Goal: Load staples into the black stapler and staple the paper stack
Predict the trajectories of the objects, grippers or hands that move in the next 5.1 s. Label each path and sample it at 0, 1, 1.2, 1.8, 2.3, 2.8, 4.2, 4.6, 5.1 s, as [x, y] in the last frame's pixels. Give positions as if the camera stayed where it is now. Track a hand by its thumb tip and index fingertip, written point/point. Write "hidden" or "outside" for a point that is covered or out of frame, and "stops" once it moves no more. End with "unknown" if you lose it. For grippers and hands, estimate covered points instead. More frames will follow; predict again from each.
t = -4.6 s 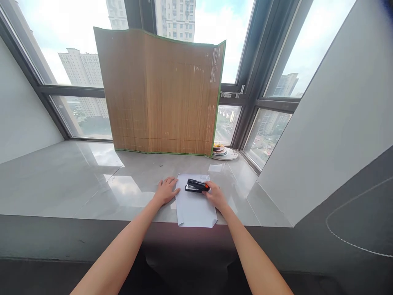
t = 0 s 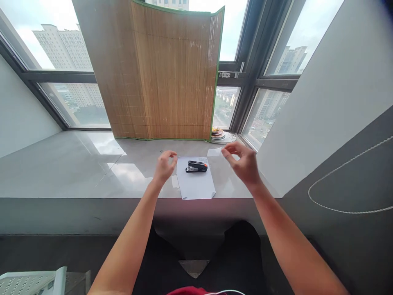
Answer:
small staple strip: hidden hidden hidden hidden hidden [170, 170] [222, 150] stops
left hand: [175, 157]/[176, 156] [187, 173]/[184, 164] [182, 172]/[179, 166] [168, 163]/[171, 162] [172, 165]/[171, 167] [171, 164]/[173, 168] [160, 172]/[156, 167] [161, 172]/[157, 167] [158, 157]/[159, 155]

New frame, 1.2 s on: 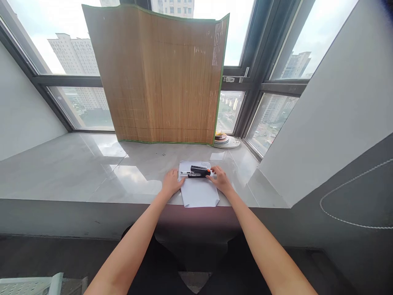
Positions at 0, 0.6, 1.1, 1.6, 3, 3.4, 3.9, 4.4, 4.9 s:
small staple strip: hidden hidden hidden [172, 176] [226, 155] stops
small staple strip: hidden hidden hidden hidden hidden hidden hidden [167, 161] [182, 162]
left hand: [185, 178]/[182, 171] [171, 168]/[173, 166] [175, 170]/[174, 172] [174, 169]/[176, 173] [162, 176]/[159, 171] [163, 176]/[159, 172] [160, 161]/[162, 158] [166, 163]/[168, 163] [181, 165]/[183, 163]
right hand: [208, 175]/[209, 171] [200, 173]/[199, 169] [196, 176]/[189, 176] [197, 173]/[199, 170] [226, 159]/[225, 157] [229, 166]/[233, 169] [234, 170]/[238, 173] [233, 170]/[237, 173] [225, 171]/[230, 175]

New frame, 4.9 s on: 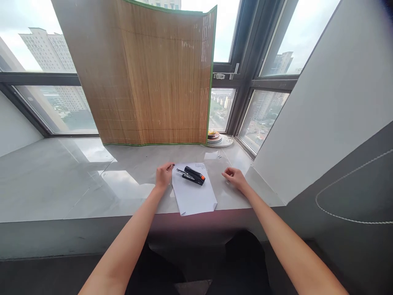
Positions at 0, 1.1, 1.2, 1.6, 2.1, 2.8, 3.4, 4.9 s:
black stapler with orange button: [193, 175] [196, 174] [196, 175] [197, 174] [198, 173] [198, 173] [198, 173] [213, 162]
small staple strip: [173, 166] [181, 174] [182, 174] [183, 174] [183, 173] [184, 174] [184, 174] hidden
left hand: [172, 168]/[175, 166] [183, 175]/[183, 174] [183, 176]/[184, 175] [183, 175]/[184, 174] [183, 175]/[183, 173] [183, 176]/[183, 174] [183, 176]/[183, 175] [182, 171]/[179, 173]
right hand: [219, 172]/[224, 176] [197, 176]/[197, 175] [198, 176]/[198, 175] [198, 175]/[198, 175] [200, 174]/[200, 174] [199, 174]/[200, 174] [199, 174]/[200, 174] [212, 163]/[213, 161]

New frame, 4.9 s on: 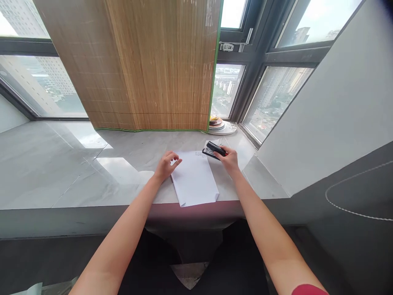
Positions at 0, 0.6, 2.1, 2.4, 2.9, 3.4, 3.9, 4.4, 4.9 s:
left hand: [181, 159]/[178, 162] [194, 157]/[194, 154] [201, 163]/[208, 162] [201, 163]/[208, 163] [201, 163]/[208, 162] [201, 163]/[208, 162] [201, 163]/[208, 163] [200, 163]/[207, 162] [200, 163]/[206, 156]
right hand: [213, 151]/[215, 149] [219, 153]/[217, 146] [214, 153]/[207, 147] [213, 153]/[206, 149] [212, 153]/[206, 149] [212, 154]/[205, 150] [213, 157]/[203, 152] [223, 153]/[218, 144] [222, 153]/[222, 147]

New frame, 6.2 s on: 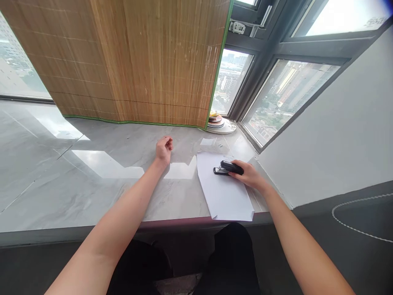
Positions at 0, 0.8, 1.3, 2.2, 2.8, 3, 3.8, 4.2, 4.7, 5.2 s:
black stapler with orange button: [229, 168] [236, 168] [231, 168] [183, 163] [135, 168] [131, 169] [171, 165] [178, 165] stops
white paper stack: [223, 186] [231, 185] [225, 184] [176, 180] [125, 185] [121, 187] [164, 184] [172, 184] [173, 184] [174, 180]
left hand: [171, 137]/[170, 142] [170, 136]/[169, 141] [169, 137]/[169, 142] [92, 166]/[86, 163] [89, 167]/[86, 164] [91, 166]/[86, 164] [91, 165]/[85, 162] [108, 164]/[112, 158] [163, 175]/[163, 163] [164, 177]/[164, 164]
right hand: [228, 173]/[228, 167] [232, 153]/[232, 150] [221, 154]/[217, 148] [178, 151]/[177, 144] [138, 149]/[136, 143] [138, 162]/[137, 159] [175, 174]/[173, 161] [183, 173]/[181, 163] [189, 171]/[184, 162] [194, 163]/[191, 158]

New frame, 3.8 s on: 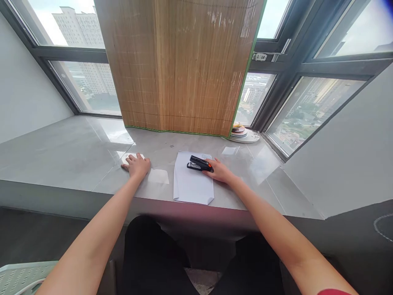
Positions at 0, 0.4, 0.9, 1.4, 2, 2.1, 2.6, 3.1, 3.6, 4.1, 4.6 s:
black stapler with orange button: [200, 164] [206, 165] [208, 165] [208, 164] [210, 165] [209, 165] [208, 165] [206, 162] [206, 163] [208, 166] [209, 165]
white paper stack: [194, 179] [201, 179] stops
left hand: [144, 159]/[140, 157] [155, 158]/[157, 155] [193, 171]/[193, 162] [194, 173]/[193, 163] [194, 172]/[193, 163] [194, 172]/[193, 163] [193, 169]/[192, 166] [184, 154]/[187, 155] [186, 160]/[189, 159] [188, 156]/[187, 154] [192, 170]/[194, 170]
right hand: [203, 171]/[201, 161] [210, 172]/[208, 163] [215, 170]/[211, 163] [220, 163]/[217, 159] [220, 162]/[230, 167] [220, 163]/[229, 167] [210, 168]/[209, 164] [213, 166]/[207, 164] [211, 167]/[206, 164] [207, 169]/[209, 165] [193, 172]/[182, 172]

